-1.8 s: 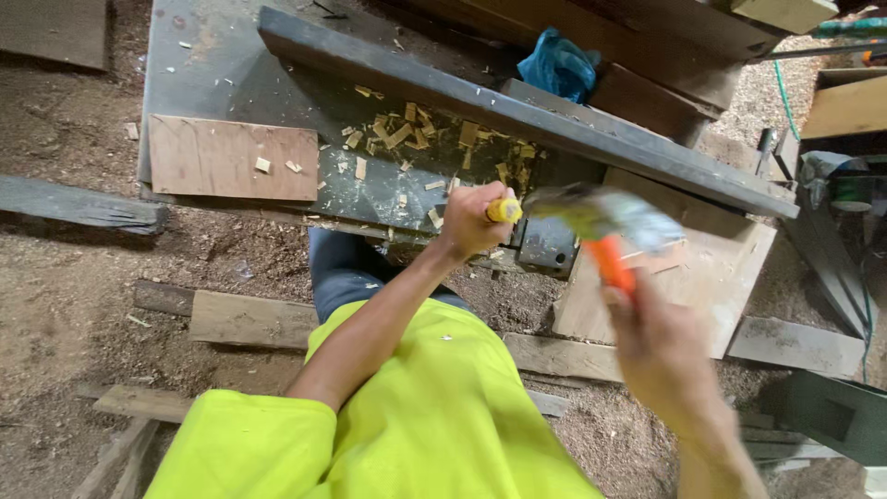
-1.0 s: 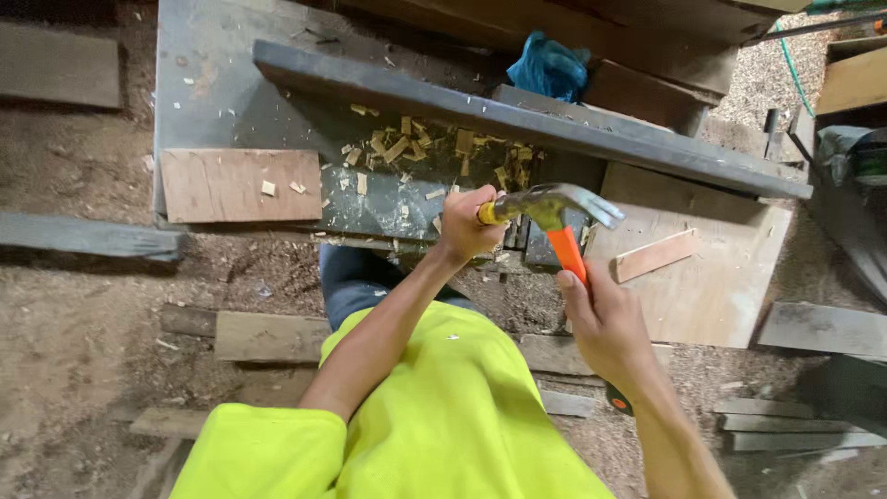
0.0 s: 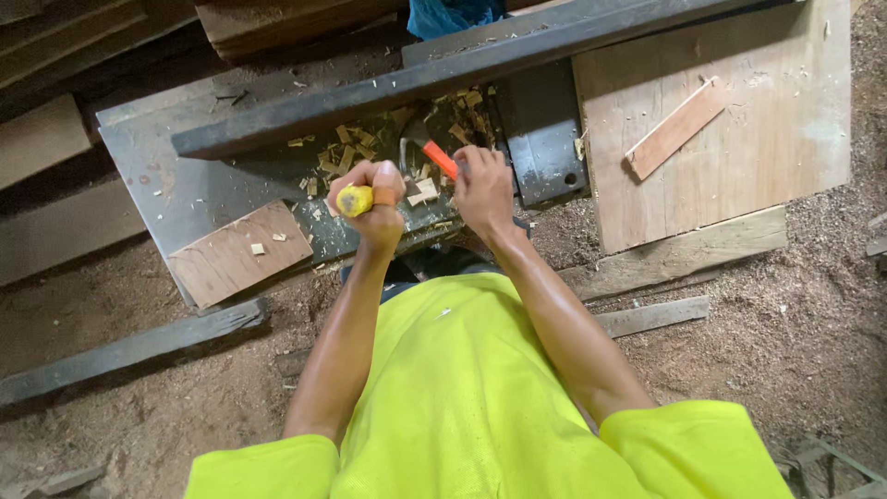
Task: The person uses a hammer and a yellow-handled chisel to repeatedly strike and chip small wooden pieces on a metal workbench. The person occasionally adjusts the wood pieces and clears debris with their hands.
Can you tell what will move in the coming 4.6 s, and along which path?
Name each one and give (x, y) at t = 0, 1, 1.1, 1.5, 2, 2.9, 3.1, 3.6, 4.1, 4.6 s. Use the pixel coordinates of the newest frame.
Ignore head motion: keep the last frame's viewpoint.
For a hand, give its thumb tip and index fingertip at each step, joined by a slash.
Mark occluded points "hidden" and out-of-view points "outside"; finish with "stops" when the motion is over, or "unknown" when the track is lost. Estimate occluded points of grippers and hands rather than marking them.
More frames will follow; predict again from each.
yellow-handled chisel: (356, 201) (388, 175) (395, 160) (401, 207) (399, 244) (373, 278) (374, 281) (354, 257) (376, 255) (380, 262)
small pale wood block: (423, 191) (431, 176) (436, 174) (454, 212) (460, 245) (454, 258) (456, 256) (493, 223) (466, 258) (459, 236)
left hand: (386, 163)/(390, 190) (415, 150)/(404, 170) (420, 149)/(409, 156) (442, 216)/(434, 194) (451, 227)/(439, 205) (434, 237)/(417, 228) (433, 242)/(418, 234) (404, 226)/(398, 220) (433, 239)/(434, 212) (438, 240)/(428, 222)
right hand: (460, 175)/(457, 159) (423, 184)/(424, 170) (427, 183)/(428, 167) (445, 220)/(443, 201) (456, 241)/(463, 229) (434, 257)/(434, 258) (436, 258)/(431, 261) (499, 208)/(478, 227) (460, 253)/(449, 241) (460, 229)/(462, 174)

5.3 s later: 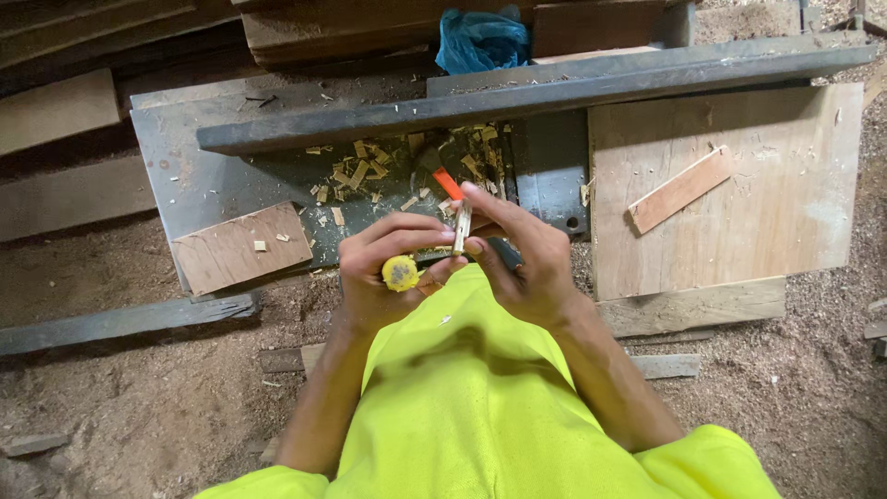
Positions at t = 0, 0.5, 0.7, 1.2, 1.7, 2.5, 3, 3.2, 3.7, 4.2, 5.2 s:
claw hammer with orange and black handle: (449, 184) (449, 184) (449, 184) (451, 193) (453, 194) (463, 195) (506, 199) (523, 242) (486, 240) (473, 256) (495, 201)
yellow-handled chisel: (401, 273) (327, 246) (370, 233) (407, 210) (394, 208) (406, 200) (419, 196) (419, 205) (409, 203) (432, 192) (345, 197)
small pale wood block: (462, 225) (427, 234) (422, 222) (429, 219) (429, 219) (429, 219) hidden hidden hidden hidden hidden
left hand: (459, 264)/(447, 236) (366, 227)/(381, 219) (411, 225)/(401, 235) (440, 197)/(425, 216) (422, 193)/(415, 210) (428, 181)/(423, 202) (441, 181)/(432, 204) (438, 191)/(439, 196) (439, 190)/(439, 189) (432, 185)/(446, 206) (371, 168)/(377, 190)
right hand: (468, 239)/(472, 188) (435, 229)/(435, 226) (439, 228)/(435, 214) (479, 222)/(481, 208) (482, 235)/(485, 219) (483, 231)/(492, 220) (530, 248)/(525, 243) (542, 266)/(547, 249) (524, 272)/(547, 267) (509, 296)/(524, 286) (510, 234)/(518, 235)

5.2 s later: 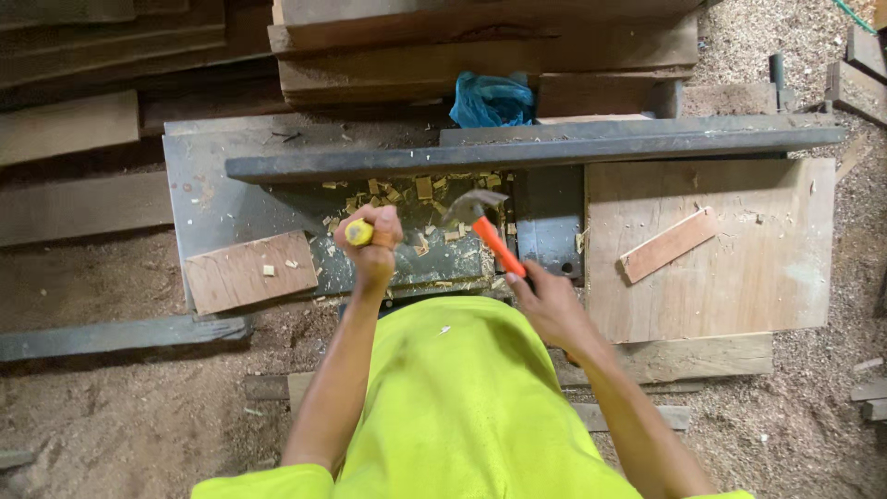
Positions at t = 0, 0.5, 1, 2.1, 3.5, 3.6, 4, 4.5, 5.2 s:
claw hammer with orange and black handle: (499, 247) (489, 258) (537, 220) (565, 226) (551, 227) stops
yellow-handled chisel: (359, 233) (333, 223) (254, 224) (332, 270) (335, 263) stops
pile of wood chips: (409, 202) (409, 202) (409, 202) (409, 202) (417, 199) (423, 199) (430, 205) (422, 211) (407, 217)
left hand: (389, 211)/(392, 230) (353, 206)/(364, 231) (253, 196)/(264, 206) (352, 254)/(340, 256) (398, 225)/(358, 209) (415, 227)/(381, 211) (417, 233)/(397, 227) (421, 221)/(418, 199) (396, 218)/(396, 205)
right hand: (511, 278)/(518, 279) (499, 289)/(505, 285) (533, 245)/(539, 244) (566, 251)/(582, 242) (441, 227)/(472, 204) (435, 227)/(466, 200) (431, 241)/(451, 233) (422, 234)/(433, 203) (405, 223)/(409, 201)

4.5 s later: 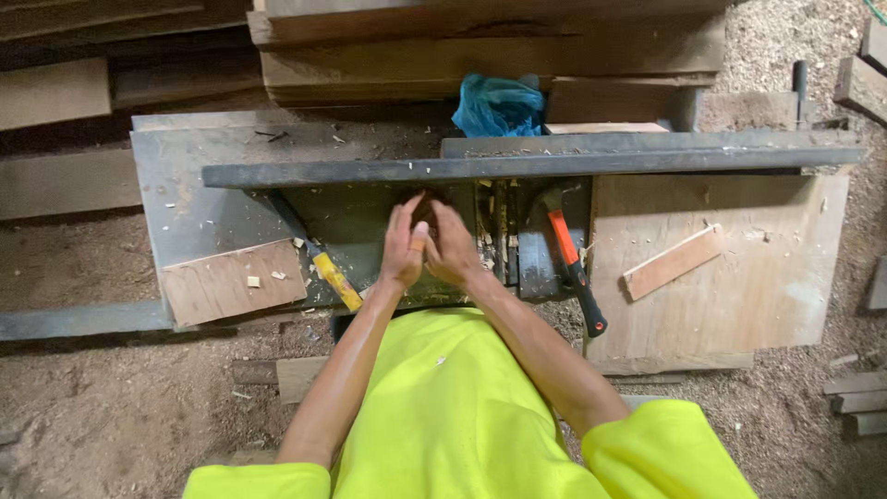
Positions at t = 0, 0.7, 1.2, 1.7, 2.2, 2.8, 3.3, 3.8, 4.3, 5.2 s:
claw hammer with orange and black handle: (565, 241) (565, 241) (573, 243) (565, 241) (509, 283) (502, 300) (492, 350) (472, 430) (439, 359) (461, 391)
yellow-handled chisel: (327, 269) (327, 269) (346, 284) (365, 288) (368, 248) (371, 260) (361, 256) (383, 246) (398, 249) (394, 249)
pile of wood chips: (425, 215) (408, 229) (428, 266) stops
left hand: (422, 220)/(419, 192) (395, 219)/(395, 202) (344, 267)/(360, 255) (364, 285)/(363, 268) (394, 246)/(388, 226) (410, 240)/(400, 254) (399, 232)/(391, 251) (418, 223)/(413, 240) (428, 233)/(425, 242) (426, 221)/(412, 248)
right hand: (422, 231)/(435, 196) (402, 217)/(407, 193) (548, 225)/(572, 210) (551, 229)/(561, 223) (498, 273)/(499, 255) (492, 291)/(491, 272) (483, 325)/(489, 295) (456, 352)/(461, 333) (461, 317)/(472, 302) (473, 330)/(488, 306)

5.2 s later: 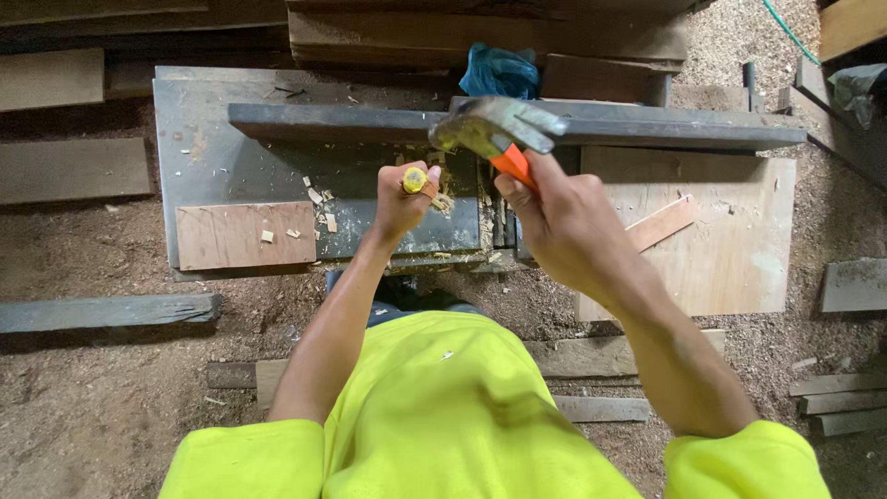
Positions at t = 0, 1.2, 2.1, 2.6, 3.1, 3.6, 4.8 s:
claw hammer with orange and black handle: (514, 166) (564, 167) (505, 200) (517, 182) (513, 183) (518, 202) (492, 176)
yellow-handled chisel: (413, 180) (435, 162) (445, 167) (447, 173) (407, 145) (393, 148) (441, 150)
left hand: (437, 169)/(423, 196) (462, 153)/(445, 176) (472, 161)/(453, 176) (472, 167)/(461, 176) (439, 139)/(428, 167) (427, 138)/(415, 169) (459, 170)/(449, 168)
right hand: (504, 181)/(512, 174) (535, 165)/(534, 164) (503, 203)/(513, 206) (520, 194)/(525, 187) (513, 196)/(519, 201) (516, 209)/(521, 216) (486, 186)/(495, 184)

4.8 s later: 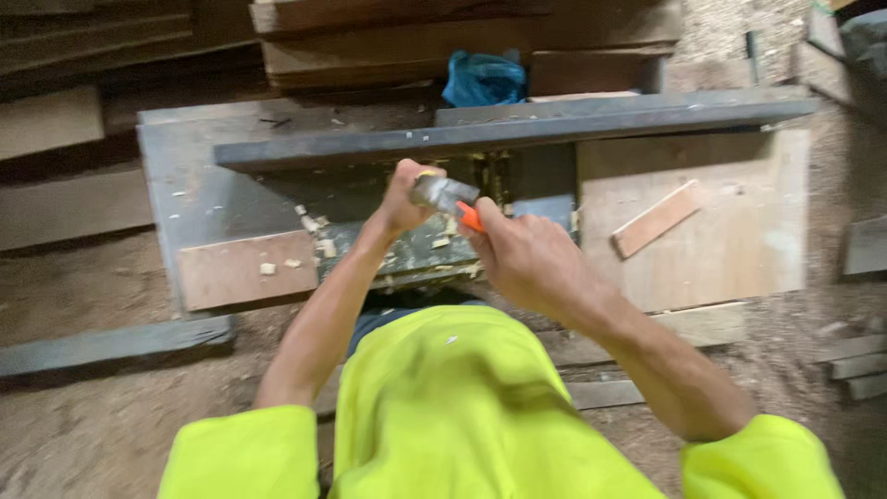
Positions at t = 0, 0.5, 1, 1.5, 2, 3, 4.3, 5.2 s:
claw hammer with orange and black handle: (471, 216) (530, 215) (566, 200) (552, 184) (499, 204) (515, 209) (456, 247) (520, 230)
yellow-handled chisel: (427, 177) (425, 186) (378, 176) (422, 199) (418, 197) (385, 195) (407, 205) (349, 161)
left hand: (448, 195)/(438, 195) (450, 193)/(434, 207) (413, 158)/(411, 188) (443, 172)/(437, 196) (436, 175)/(431, 183) (405, 169)/(402, 195) (427, 186)/(425, 207) (378, 135)/(377, 166)
right hand: (465, 228)/(475, 222) (500, 223)/(505, 223) (557, 207)/(555, 206) (547, 194)/(546, 195) (501, 224)/(511, 217) (490, 214)/(492, 203) (455, 256)/(468, 248) (510, 242)/(530, 256)

